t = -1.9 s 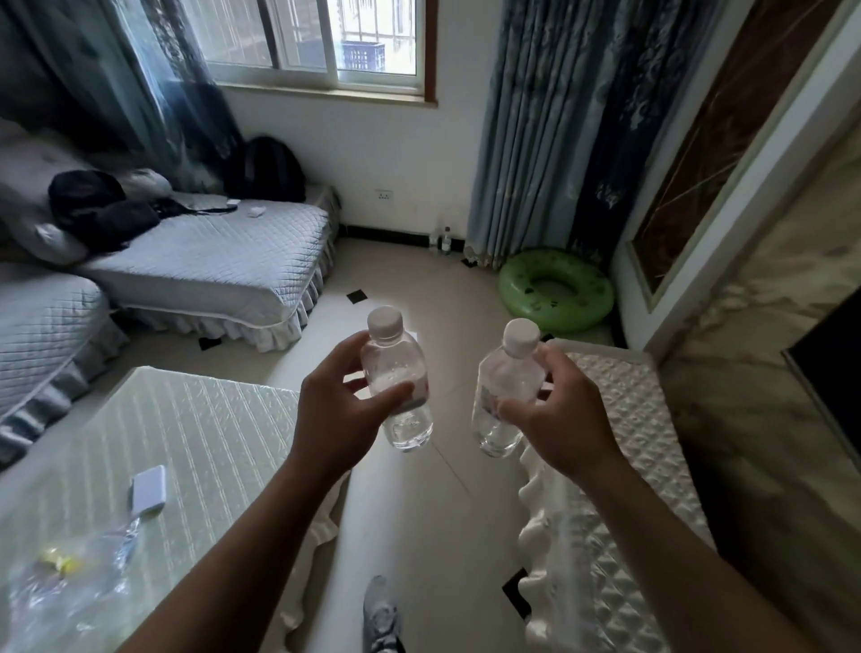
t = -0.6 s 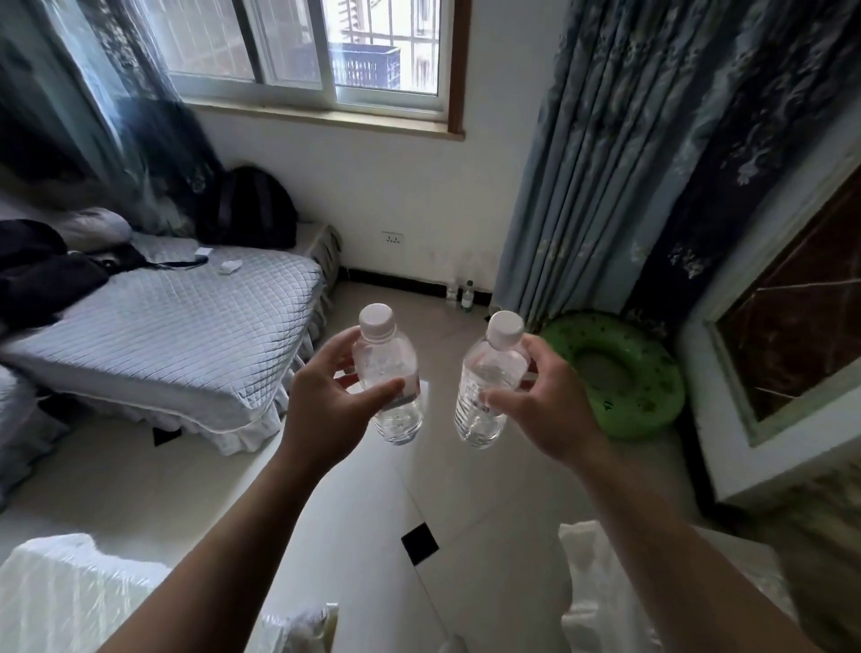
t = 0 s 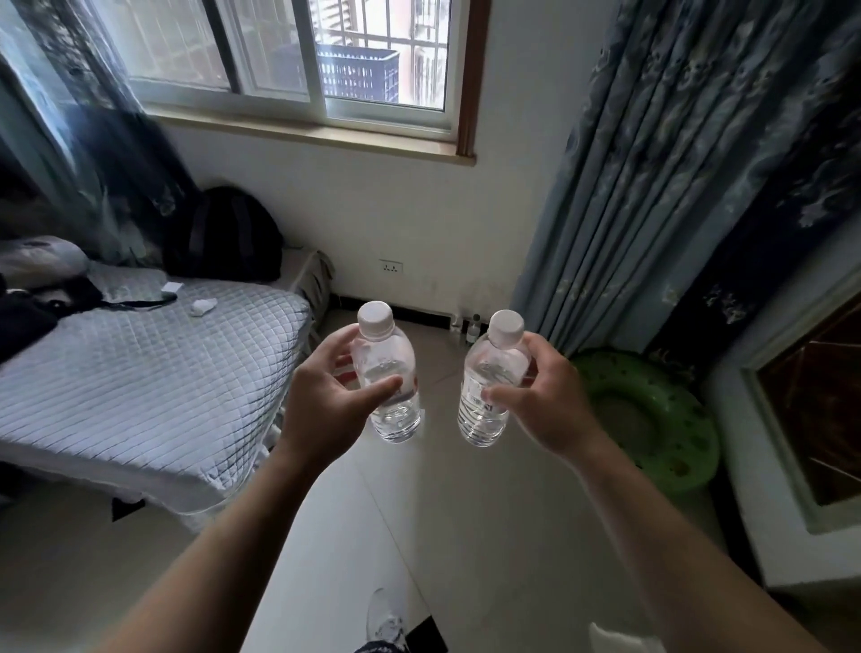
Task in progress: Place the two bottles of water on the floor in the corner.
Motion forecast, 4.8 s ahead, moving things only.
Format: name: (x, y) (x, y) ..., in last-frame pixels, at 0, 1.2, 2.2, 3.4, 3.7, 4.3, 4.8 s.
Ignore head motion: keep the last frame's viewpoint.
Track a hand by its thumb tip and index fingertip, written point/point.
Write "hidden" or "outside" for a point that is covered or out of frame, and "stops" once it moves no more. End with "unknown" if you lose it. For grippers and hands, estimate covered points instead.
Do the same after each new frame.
clear water bottle with white cap: (386, 373) (396, 164) (383, 162) (412, 308) (413, 318) stops
clear water bottle with white cap: (492, 378) (448, 174) (418, 175) (430, 311) (431, 320) stops
left hand: (400, 380)/(373, 325) (404, 164)/(386, 148) (388, 167)/(382, 154) (413, 315)/(413, 303) (414, 324)/(415, 312) stops
right hand: (485, 393)/(493, 346) (443, 171)/(447, 156) (414, 173)/(417, 159) (424, 313)/(427, 303) (424, 323)/(428, 312) (427, 330)/(430, 316) (428, 329)/(432, 314)

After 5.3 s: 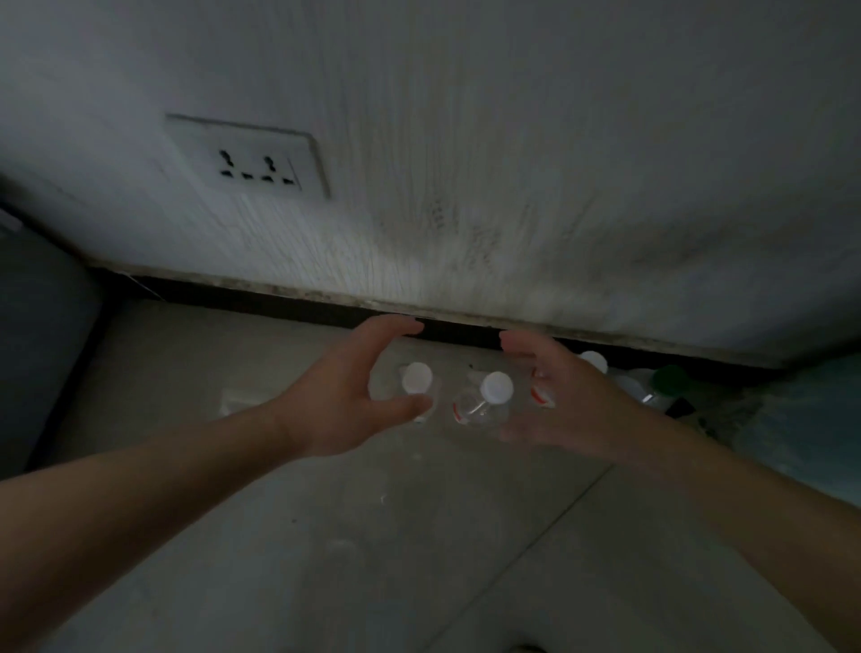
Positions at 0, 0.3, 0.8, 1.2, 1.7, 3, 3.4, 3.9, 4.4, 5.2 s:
left hand: (432, 397)/(424, 321) (440, 351)/(420, 249) unknown
right hand: (494, 439)/(499, 335) (545, 394)/(540, 271) unknown

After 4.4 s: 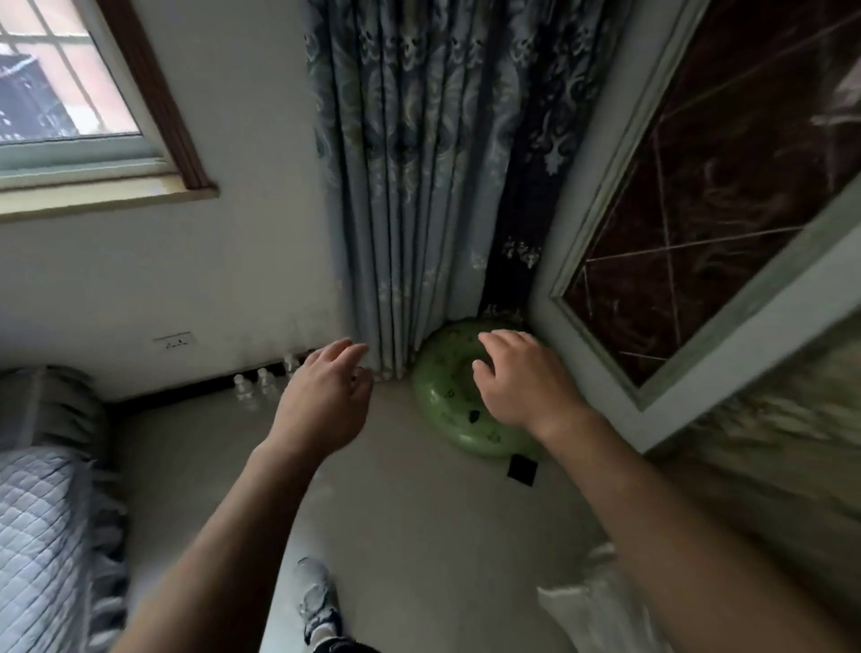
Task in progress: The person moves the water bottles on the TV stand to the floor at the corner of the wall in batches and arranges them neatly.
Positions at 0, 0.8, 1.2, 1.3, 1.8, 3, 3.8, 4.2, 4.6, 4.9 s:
left hand: (374, 372)/(373, 346) (608, 372)/(606, 350) (662, 356)/(659, 341) (681, 362)/(675, 349) outside/(827, 525) outside unknown
right hand: (485, 362)/(489, 333) (701, 408)/(698, 385) (759, 394)/(754, 383) (777, 405)/(769, 392) outside outside unknown

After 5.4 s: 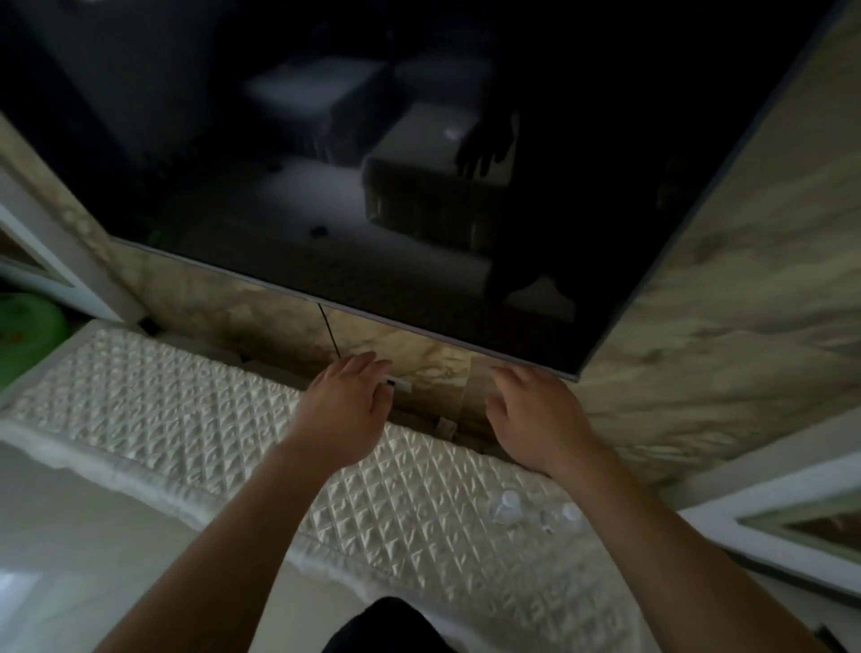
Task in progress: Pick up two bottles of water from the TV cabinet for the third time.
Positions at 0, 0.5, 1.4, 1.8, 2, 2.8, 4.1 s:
clear water bottle with white cap: (503, 509) (503, 509) (503, 509) (503, 509) (503, 509) (503, 506) (498, 449)
clear water bottle with white cap: (560, 518) (560, 518) (560, 518) (560, 518) (560, 518) (562, 517) (592, 469)
left hand: (392, 386)/(392, 363) (530, 458)/(511, 420) (537, 496)/(519, 464) (526, 512)/(502, 477) (520, 518)/(492, 482) (512, 525)/(499, 487) (523, 476)/(493, 425)
right hand: (494, 396)/(495, 375) (655, 444)/(635, 410) (616, 496)/(615, 476) (584, 516)/(592, 491) (569, 525)/(585, 497) (543, 523)/(571, 501) (570, 486)/(595, 442)

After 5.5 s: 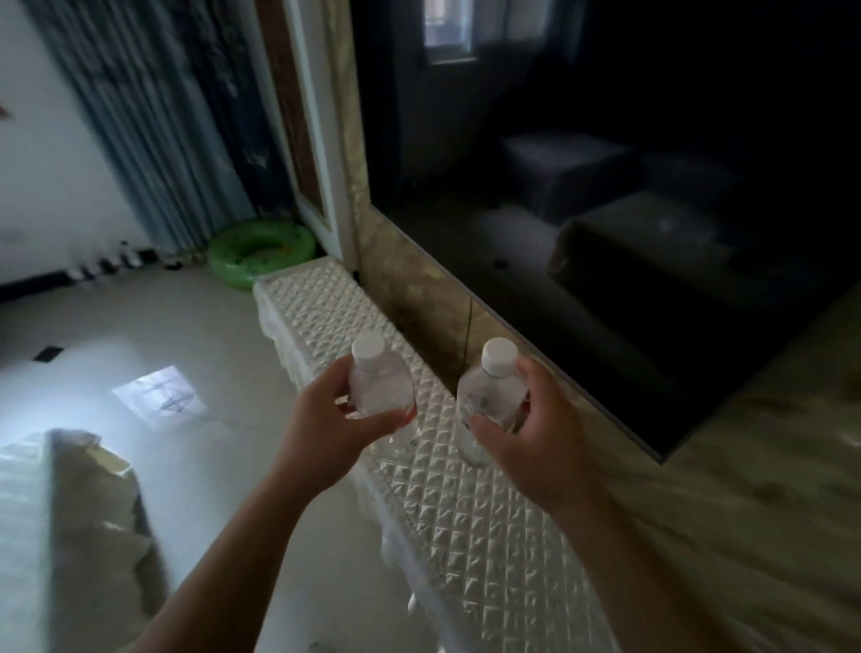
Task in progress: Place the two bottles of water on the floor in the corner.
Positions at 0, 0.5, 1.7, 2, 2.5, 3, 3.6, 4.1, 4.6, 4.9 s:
clear water bottle with white cap: (383, 393) (130, 353) outside outside outside outside outside outside outside outside
clear water bottle with white cap: (491, 401) (241, 342) (60, 191) (14, 180) outside outside outside outside stops
left hand: (409, 421)/(386, 369) (164, 371)/(141, 330) (17, 208)/outside outside outside outside outside outside outside outside
right hand: (469, 415)/(497, 359) (215, 359)/(248, 307) (57, 201)/(65, 177) (9, 187)/(22, 170) outside outside outside outside stops

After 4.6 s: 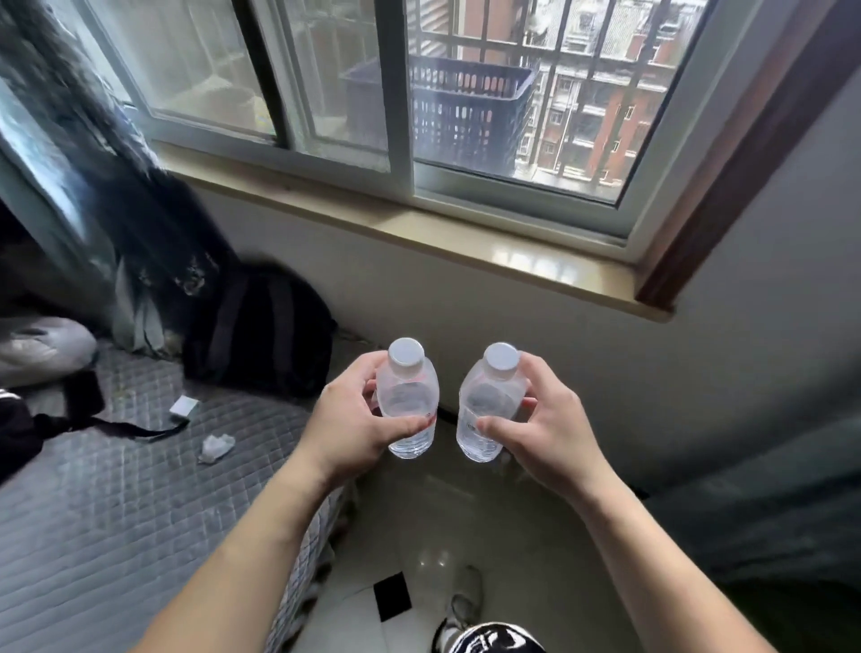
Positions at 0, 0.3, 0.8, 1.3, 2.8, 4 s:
clear water bottle with white cap: (408, 397) (431, 319) (443, 301) (451, 373) (447, 433) (447, 438)
clear water bottle with white cap: (490, 401) (493, 342) (489, 341) (485, 399) (475, 449) (473, 456)
left hand: (430, 423)/(408, 369) (449, 342)/(434, 300) (452, 321)/(449, 291) (457, 386)/(456, 367) (445, 445)/(450, 427) (458, 429)/(462, 408)
right hand: (482, 423)/(490, 362) (488, 338)/(495, 287) (480, 329)/(486, 297) (475, 396)/(484, 373) (466, 452)/(471, 435) (467, 444)/(473, 420)

